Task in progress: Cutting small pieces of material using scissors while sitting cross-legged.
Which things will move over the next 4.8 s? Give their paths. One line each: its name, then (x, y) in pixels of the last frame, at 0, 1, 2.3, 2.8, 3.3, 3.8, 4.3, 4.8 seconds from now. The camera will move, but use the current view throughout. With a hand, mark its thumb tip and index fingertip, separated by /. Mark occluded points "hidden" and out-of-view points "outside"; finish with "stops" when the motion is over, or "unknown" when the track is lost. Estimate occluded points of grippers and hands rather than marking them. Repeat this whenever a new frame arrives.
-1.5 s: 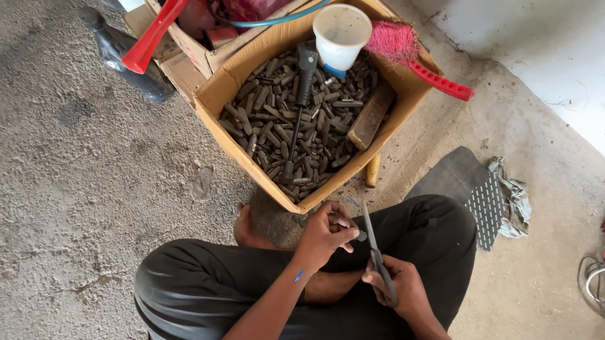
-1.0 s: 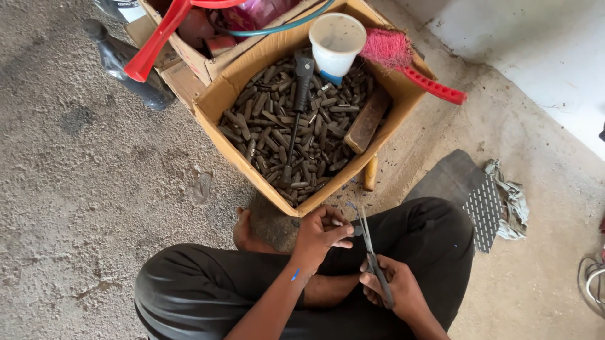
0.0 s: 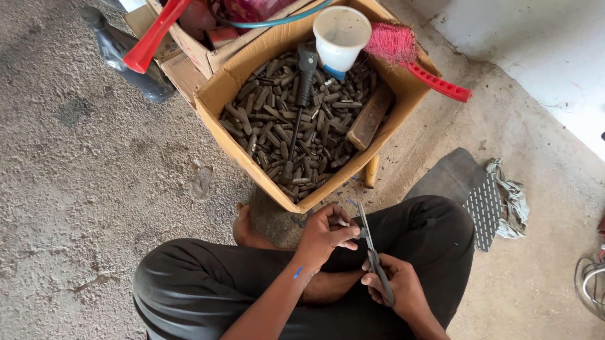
left hand: (356, 229)/(349, 221) (357, 231)/(348, 223) (358, 234)/(359, 231) (359, 235)/(357, 236) (360, 237)/(359, 236) (355, 229)/(355, 231) (355, 231)/(357, 229) (353, 228)/(356, 226)

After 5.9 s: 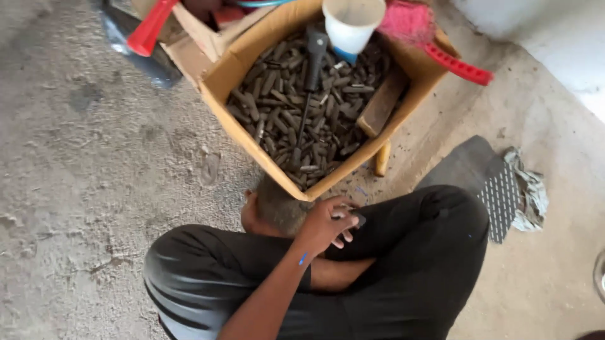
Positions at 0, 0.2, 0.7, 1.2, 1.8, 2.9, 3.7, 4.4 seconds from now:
black-handled scissors: (482, 285) (505, 294) (382, 257) (380, 253) (379, 254) stops
small dark rubber piece with metal stem: (358, 220) (362, 222) (362, 227) (365, 232) (364, 232) (366, 228) (363, 232) (363, 234)
left hand: (354, 222)/(353, 211) (359, 221)/(359, 217) (359, 225)/(359, 222) (362, 231)/(366, 227) (363, 231)/(364, 227) (361, 230)/(356, 230) (363, 234)/(356, 236) (364, 236)/(356, 239)
right hand: (491, 281)/(485, 275) (464, 268)/(457, 262) (371, 272)/(374, 272) (372, 272)/(373, 271) (366, 278)/(373, 272) (364, 272)/(369, 266) stops

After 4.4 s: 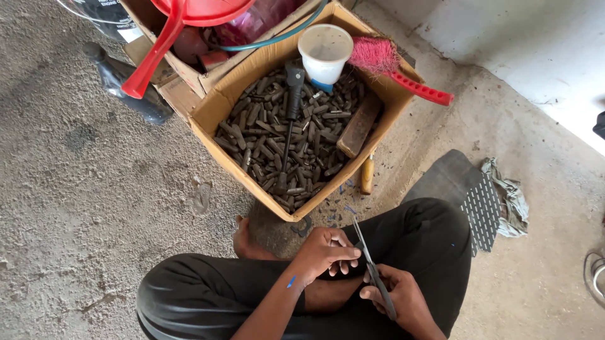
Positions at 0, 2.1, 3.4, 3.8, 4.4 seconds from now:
black-handled scissors: (371, 267) hidden hidden hidden (388, 273)
small dark rubber piece with metal stem: (357, 248) hidden hidden hidden (340, 243)

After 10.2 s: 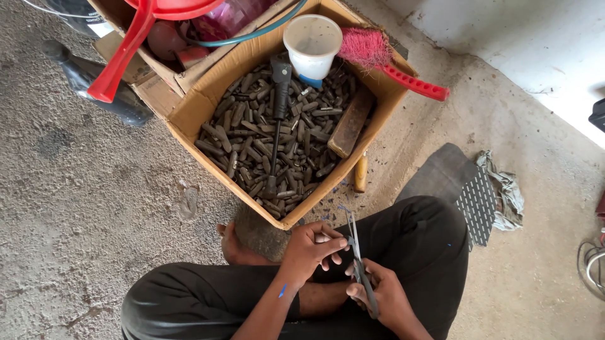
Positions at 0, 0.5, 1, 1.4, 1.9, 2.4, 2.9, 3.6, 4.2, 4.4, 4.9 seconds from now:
left hand: (343, 241)/(341, 241) (344, 243)/(341, 244) (344, 242)/(340, 241) (348, 250)/(343, 248) (345, 244)/(345, 247) (346, 242)/(344, 246) (352, 250)/(346, 252) (347, 239)/(340, 246) (352, 247)/(344, 250) (353, 249)/(346, 248) (346, 241)/(343, 243)

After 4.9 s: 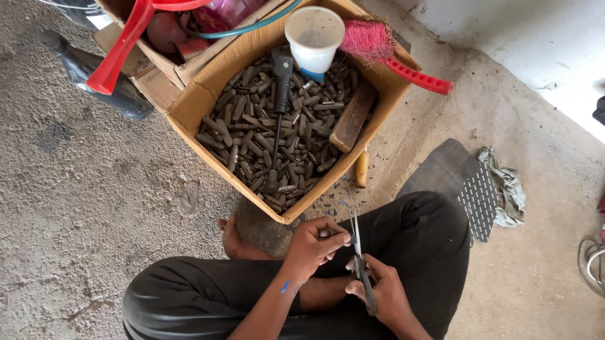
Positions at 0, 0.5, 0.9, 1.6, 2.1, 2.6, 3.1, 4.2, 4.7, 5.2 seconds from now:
black-handled scissors: (359, 260) (359, 260) (364, 257) (361, 256) (368, 257) (360, 257) (367, 257) hidden (385, 257) (373, 254)
small dark rubber piece with metal stem: (350, 237) (349, 240) (349, 238) (351, 239) (351, 235) (352, 238) (349, 235) (349, 233) (344, 225) (353, 228)
left hand: (347, 236)/(344, 239) (349, 239)/(346, 241) (346, 236)/(345, 232) (348, 238)/(347, 237) (346, 235)/(344, 232) (351, 237)/(350, 237) (345, 234)/(347, 229) stops
right hand: (344, 284)/(350, 271) (344, 284)/(351, 273) (349, 278)/(352, 270) (343, 277)/(352, 269) (351, 274)/(353, 264) (342, 279)/(353, 270) (349, 275)/(353, 265) (373, 324)/(381, 290) (372, 271)/(375, 255) (359, 279)/(365, 259)

